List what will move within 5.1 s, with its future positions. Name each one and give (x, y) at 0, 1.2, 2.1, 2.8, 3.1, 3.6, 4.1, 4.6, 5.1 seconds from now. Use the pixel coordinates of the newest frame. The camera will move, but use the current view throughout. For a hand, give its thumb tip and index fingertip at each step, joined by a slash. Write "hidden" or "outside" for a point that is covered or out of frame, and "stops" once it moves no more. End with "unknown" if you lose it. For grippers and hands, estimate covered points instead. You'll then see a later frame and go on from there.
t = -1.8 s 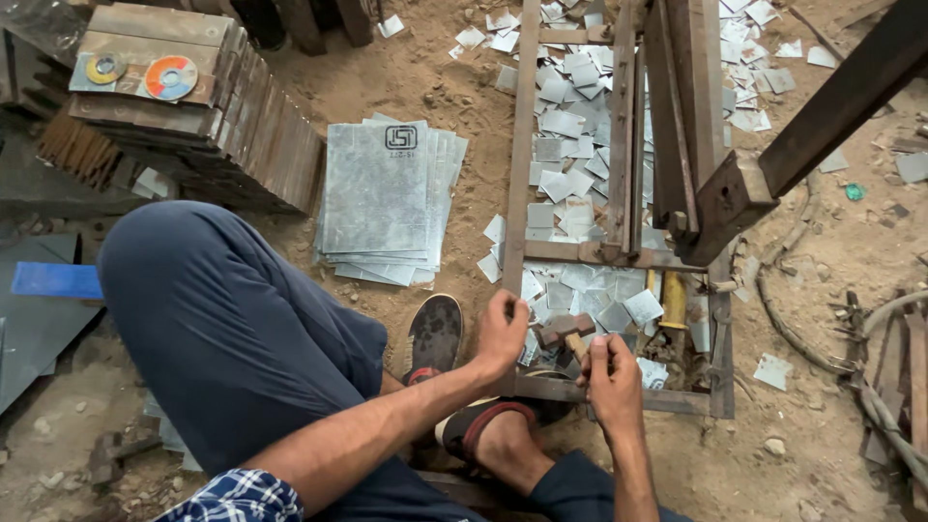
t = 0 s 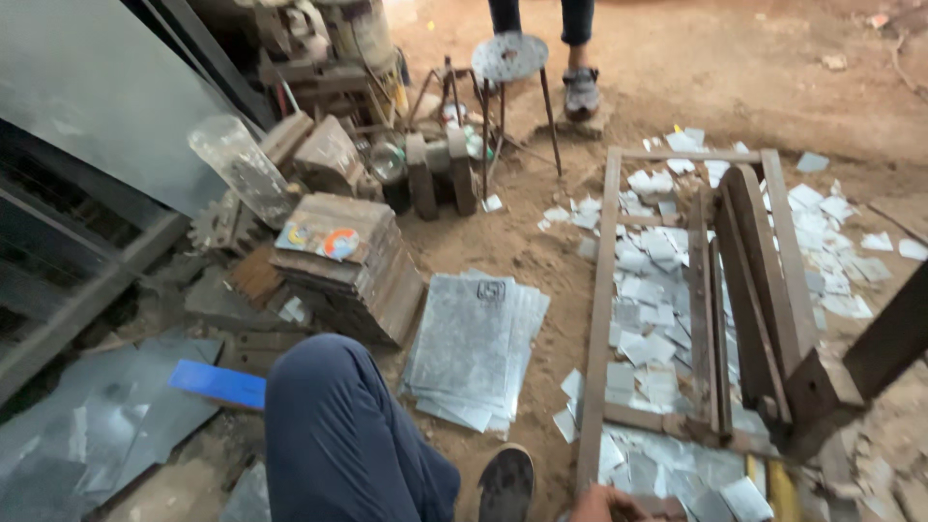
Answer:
hammer with wooden handle: (652, 512) outside outside outside outside outside outside outside outside
right hand: (656, 491)/(666, 489) outside outside outside outside outside outside outside outside

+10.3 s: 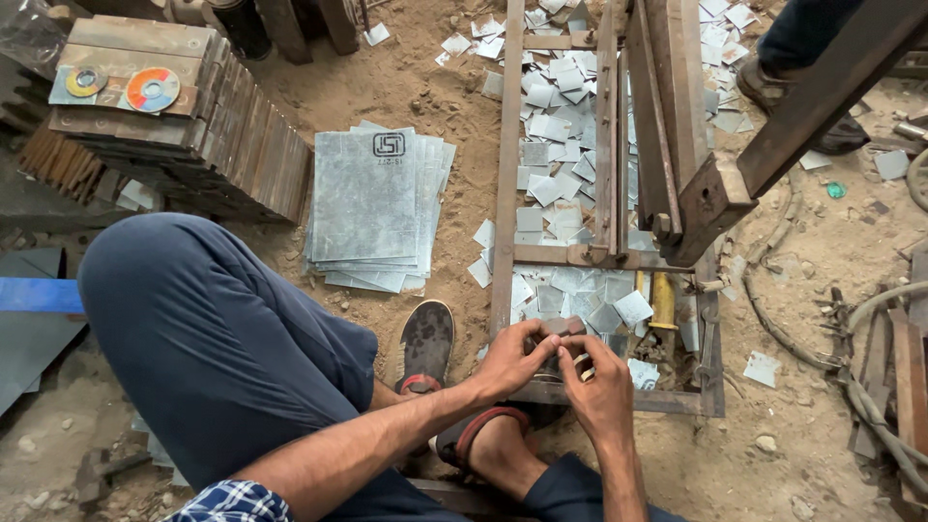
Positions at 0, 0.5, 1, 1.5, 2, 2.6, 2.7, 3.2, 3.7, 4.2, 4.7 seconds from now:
hammer with wooden handle: (574, 352) (578, 362) (588, 375) (592, 377) (584, 375) (579, 375) (580, 375) (579, 375) (587, 381) stops
right hand: (560, 349)/(566, 342) (602, 350)/(587, 335) unknown

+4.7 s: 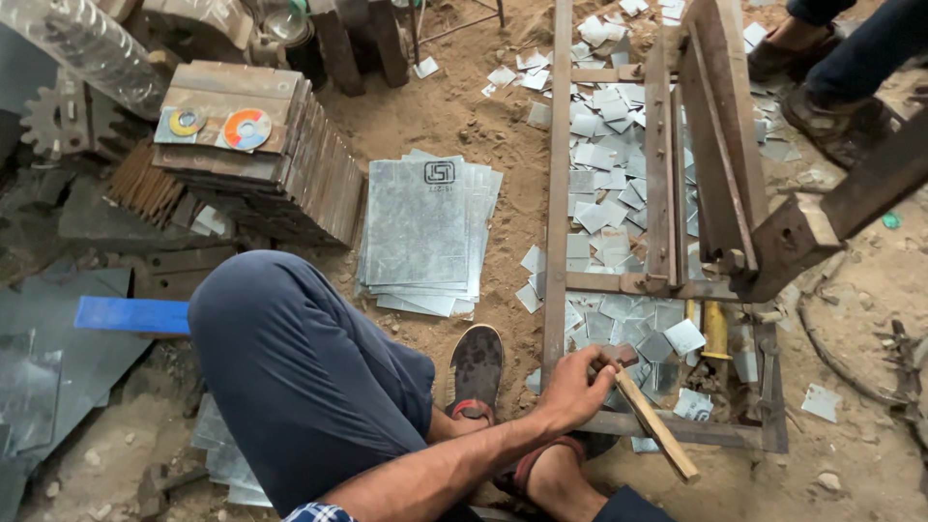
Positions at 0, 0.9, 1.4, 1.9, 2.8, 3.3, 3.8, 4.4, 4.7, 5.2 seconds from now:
galvanized metal sheet with ISI stamp: (416, 222) (422, 230) (425, 214) (485, 136) (573, 280) (618, 268) (610, 311) (601, 317) (596, 303) (600, 302)
left hand: (612, 369)/(612, 368) (623, 411)/(627, 402) (626, 416)/(629, 407) (625, 405)/(629, 397) (520, 278)/(570, 274) (543, 267)/(593, 268) (580, 300)/(600, 296) (568, 304)/(573, 307) (565, 299)/(570, 306) (575, 304)/(582, 305)

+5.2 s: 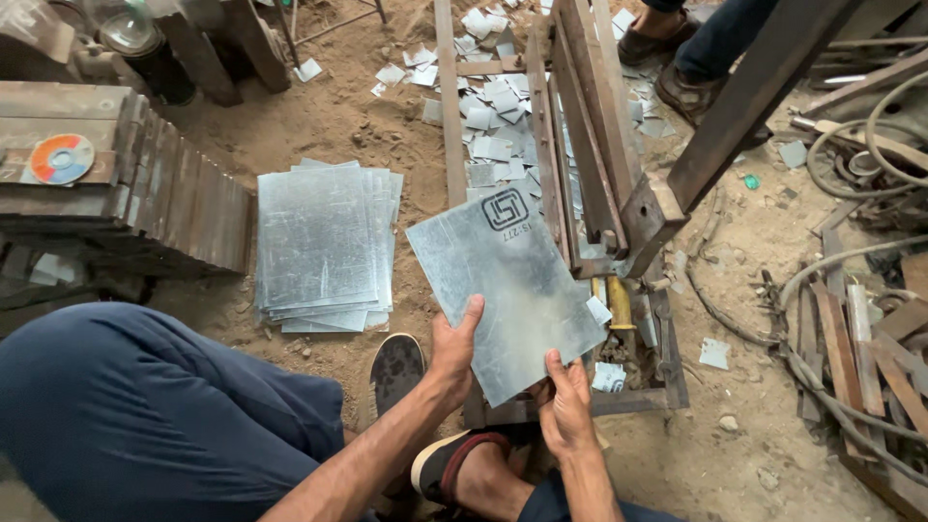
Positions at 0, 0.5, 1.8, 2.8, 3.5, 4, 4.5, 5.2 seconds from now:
galvanized metal sheet with ISI stamp: (505, 293) (512, 285) (572, 282) (543, 280) (513, 288) (514, 289) (523, 285) (526, 286)
left hand: (479, 299)/(489, 298) (493, 308)/(498, 296) (567, 378)/(564, 294) (518, 307)/(529, 273) (483, 306)/(482, 297) (485, 307)/(483, 296) (494, 307)/(489, 300) (499, 312)/(492, 301)
right hand: (551, 352)/(550, 330) (553, 355)/(549, 332) (595, 363)/(578, 352) (570, 377)/(561, 366) (513, 366)/(502, 356) (519, 365)/(505, 358) (521, 367)/(503, 373) (524, 362)/(509, 368)

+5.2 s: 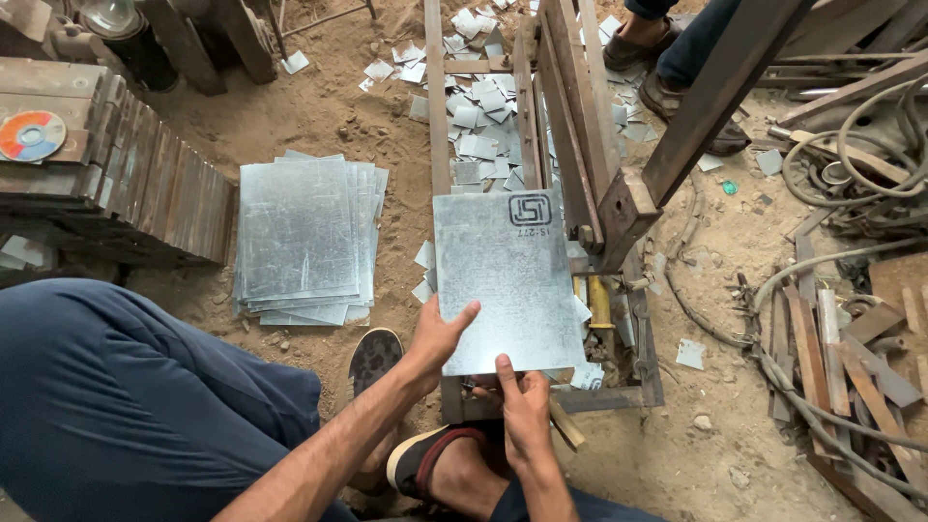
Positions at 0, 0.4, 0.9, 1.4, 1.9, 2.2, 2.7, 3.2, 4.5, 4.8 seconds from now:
galvanized metal sheet with ISI stamp: (506, 281) (509, 277) (515, 281) (518, 280) (522, 239) (521, 209) (517, 179) (525, 178) (517, 177) (516, 180)
long steel lever handle of the shear: (718, 87) (718, 87) (718, 87) (718, 87) (718, 87) outside outside outside outside outside
left hand: (479, 305)/(473, 296) (479, 310)/(473, 290) (487, 308)/(485, 290) (487, 302)/(488, 289) (497, 255)/(498, 253) (502, 221)/(501, 221) (501, 194)/(495, 188) (509, 188)/(512, 193) (492, 189)/(488, 196) (481, 182)/(489, 206)
right hand: (502, 356)/(487, 362) (547, 343)/(526, 337) (579, 351)/(566, 337) (586, 352)/(572, 342) outside outside outside outside/(789, 4) outside/(801, 24) outside/(804, 11)

